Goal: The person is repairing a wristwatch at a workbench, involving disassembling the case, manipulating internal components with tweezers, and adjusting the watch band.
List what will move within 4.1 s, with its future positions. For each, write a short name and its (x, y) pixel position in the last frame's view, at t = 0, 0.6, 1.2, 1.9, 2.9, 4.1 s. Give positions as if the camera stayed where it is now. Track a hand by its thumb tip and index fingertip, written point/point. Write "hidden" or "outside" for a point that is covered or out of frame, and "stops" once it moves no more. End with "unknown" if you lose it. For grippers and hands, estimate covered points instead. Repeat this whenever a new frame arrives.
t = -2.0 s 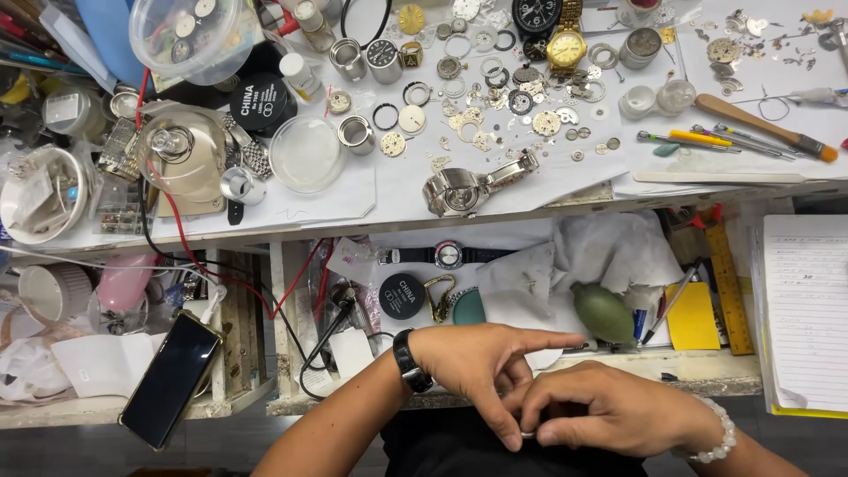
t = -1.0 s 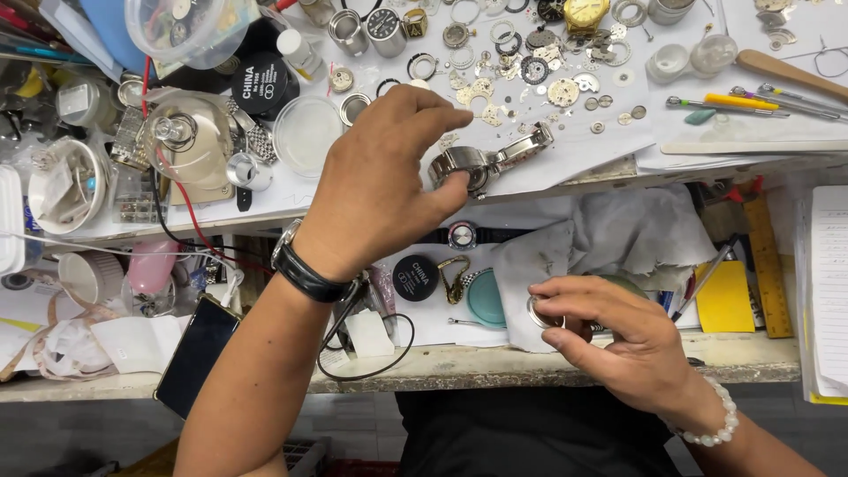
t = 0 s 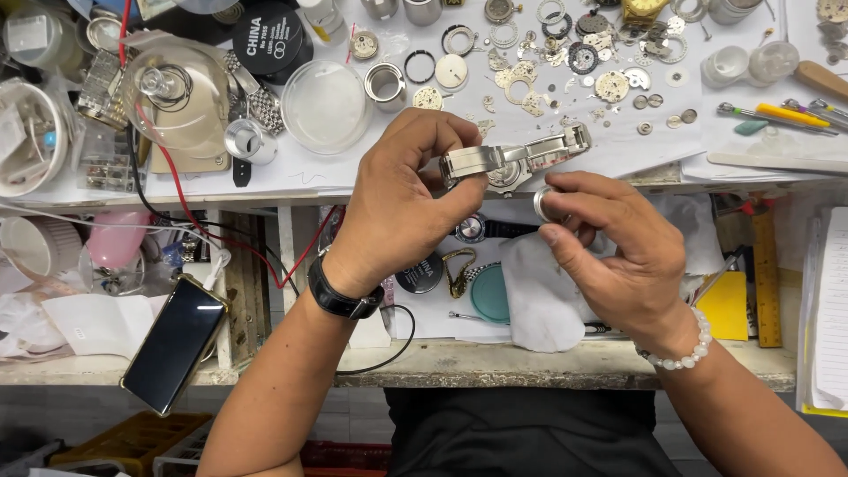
steel wristwatch with metal bracelet: (504, 170) (499, 171) (492, 174) (480, 170) (488, 169) (492, 168)
round steel watch case back: (549, 204) (547, 196) (517, 181) (485, 182) (481, 185) hidden
left hand: (475, 183)/(452, 175) (453, 197)/(456, 176) (452, 196)/(453, 177) (451, 195)/(455, 161) (449, 202)/(450, 167) (439, 198)/(442, 164)
right hand: (543, 223)/(552, 201) (541, 215)/(549, 193) (514, 199)/(522, 171) (494, 187)/(488, 171) (496, 187)/(487, 180) (497, 189)/(484, 152)

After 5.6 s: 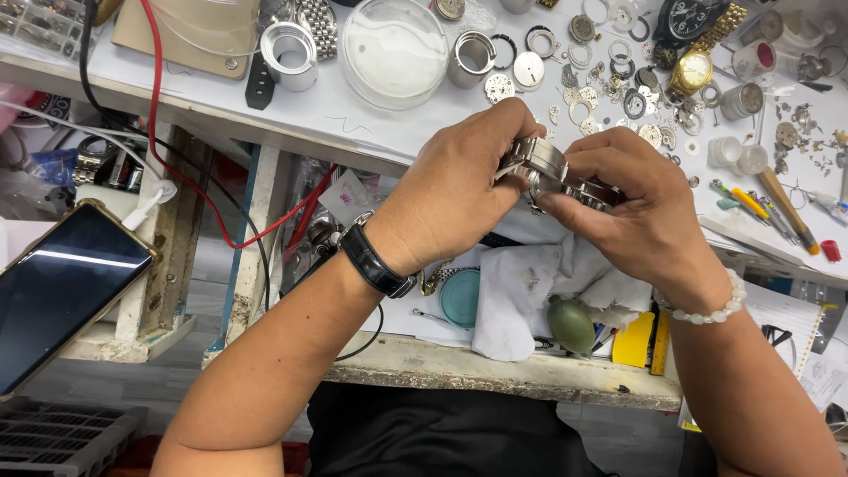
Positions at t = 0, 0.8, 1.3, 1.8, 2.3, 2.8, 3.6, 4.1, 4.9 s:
steel wristwatch with metal bracelet: (543, 172) (540, 170) (541, 169) (541, 171) (539, 169) (538, 168) (566, 298) (553, 299) (544, 301)
left hand: (521, 179)/(523, 153) (515, 179)/(523, 150) (525, 178)/(522, 149) (521, 179)/(522, 152) (519, 176)/(522, 150) (520, 178)/(521, 148) (587, 328)/(546, 240) (563, 314)/(579, 285) (582, 289)/(582, 271)
right hand: (545, 197)/(553, 173) (531, 197)/(569, 175) (541, 189)/(562, 174) (545, 202)/(549, 171) (537, 193)/(568, 178) (533, 190)/(576, 179) (585, 278)/(560, 292) (582, 286)/(559, 295) (558, 308)/(546, 287)

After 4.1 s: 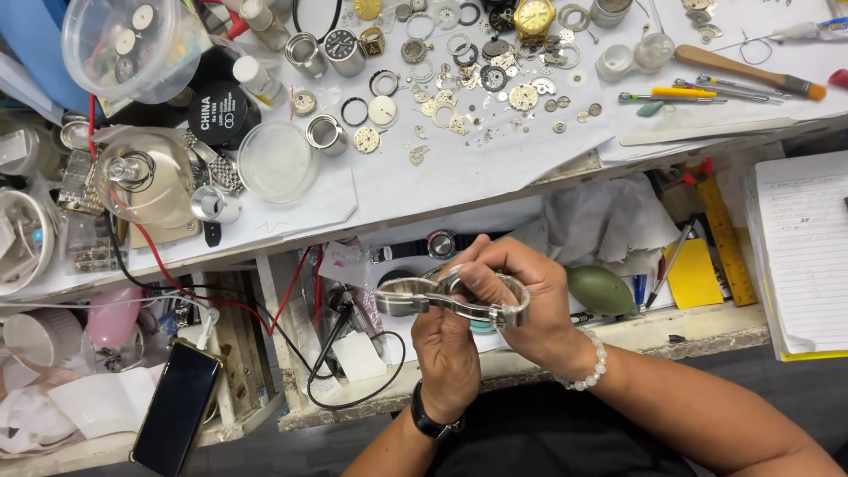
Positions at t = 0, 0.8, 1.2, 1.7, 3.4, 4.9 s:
steel wristwatch with metal bracelet: (453, 289) (444, 295) (453, 290) (452, 288) hidden (508, 311)
left hand: (459, 300)/(483, 265) (428, 280)/(474, 253) (435, 274)/(479, 264) (444, 283)/(463, 225) (440, 324)/(448, 309) (494, 313)/(486, 314)
right hand: (469, 269)/(468, 281) (467, 294)/(467, 276) (469, 261)/(471, 268) (460, 269)/(464, 263) unknown

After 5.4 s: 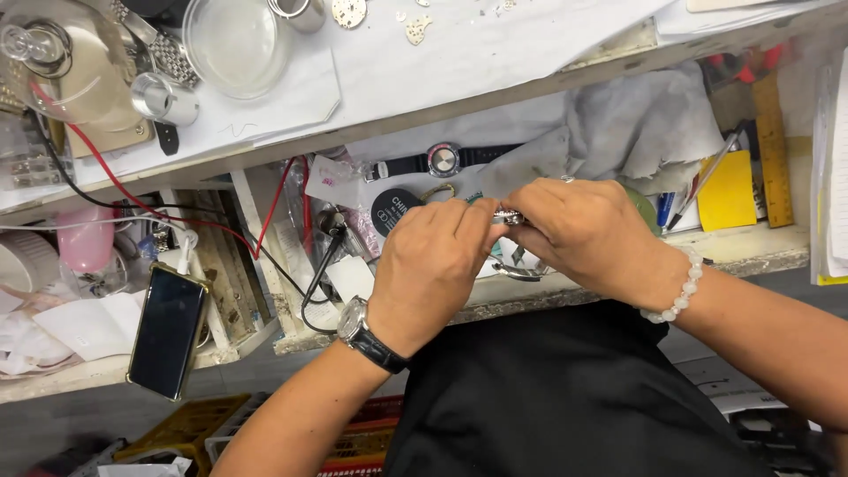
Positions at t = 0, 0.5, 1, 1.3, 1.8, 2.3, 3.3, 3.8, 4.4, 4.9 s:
steel wristwatch with metal bracelet: (507, 220) (483, 229) (494, 212) (510, 195) (523, 208) (522, 202) (528, 198) (528, 195) (531, 195) (522, 182)
left hand: (506, 227)/(488, 204) (468, 186)/(476, 158) (479, 178)/(498, 154) (516, 213)/(493, 150) (536, 229)/(520, 173) (537, 224)/(515, 164) (544, 222)/(521, 161) (544, 216)/(521, 157) (548, 217)/(526, 157) (537, 203)/(514, 145)
right hand: (507, 224)/(527, 220) (499, 260)/(497, 217) (507, 221)/(515, 203) (552, 177)/(555, 155) (550, 201)/(562, 178) (555, 192)/(573, 161) (573, 181)/(561, 149) (572, 187)/(570, 142) (577, 168)/(564, 147) (560, 168)/(554, 171)

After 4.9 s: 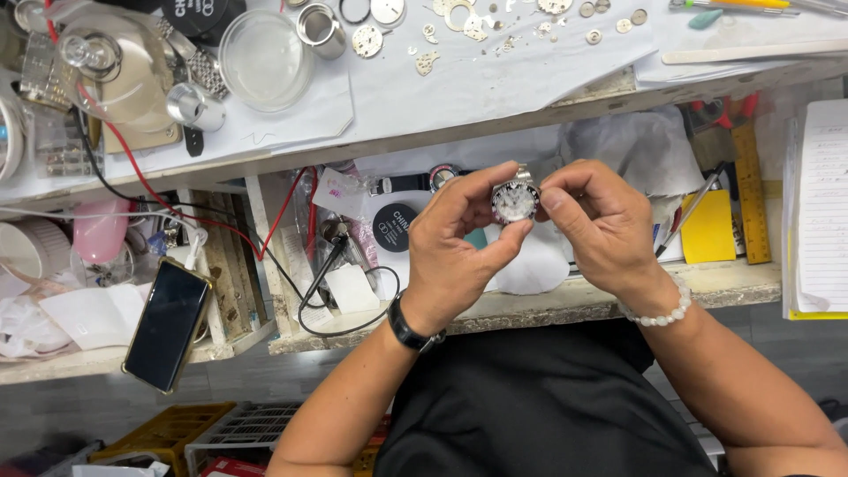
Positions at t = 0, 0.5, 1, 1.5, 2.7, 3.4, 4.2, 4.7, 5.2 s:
steel wristwatch with metal bracelet: (514, 201) (495, 188) stops
left hand: (526, 221)/(508, 166) (451, 207)/(467, 144) (407, 217)/(470, 146) (407, 222)/(470, 145) (415, 224)/(470, 149) (416, 223)/(471, 147) stops
right hand: (549, 191)/(544, 194) (526, 175)/(524, 179) (523, 182)/(524, 180) (526, 176)/(527, 180) (529, 181)/(528, 183) (530, 180)/(529, 180) (523, 184)/(526, 176) (529, 180)/(526, 186) (528, 185)/(528, 177)

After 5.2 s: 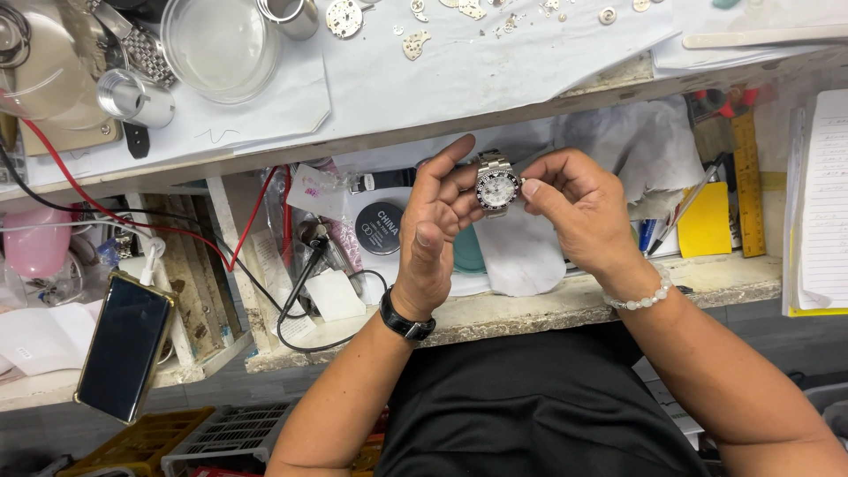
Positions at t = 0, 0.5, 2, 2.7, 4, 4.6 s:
steel wristwatch with metal bracelet: (497, 188) (497, 187) (493, 192) (492, 194) (572, 347) (555, 334)
left hand: (419, 234)/(468, 141) (416, 233)/(465, 146) (496, 203)/(486, 156) (500, 207)/(486, 157) (589, 333)/(618, 253) (538, 344)/(582, 255)
right hand: (527, 182)/(527, 174) (530, 179)/(527, 177) (518, 183)/(517, 179) (520, 185)/(520, 174) (573, 297)/(548, 308) (561, 306)/(536, 314)

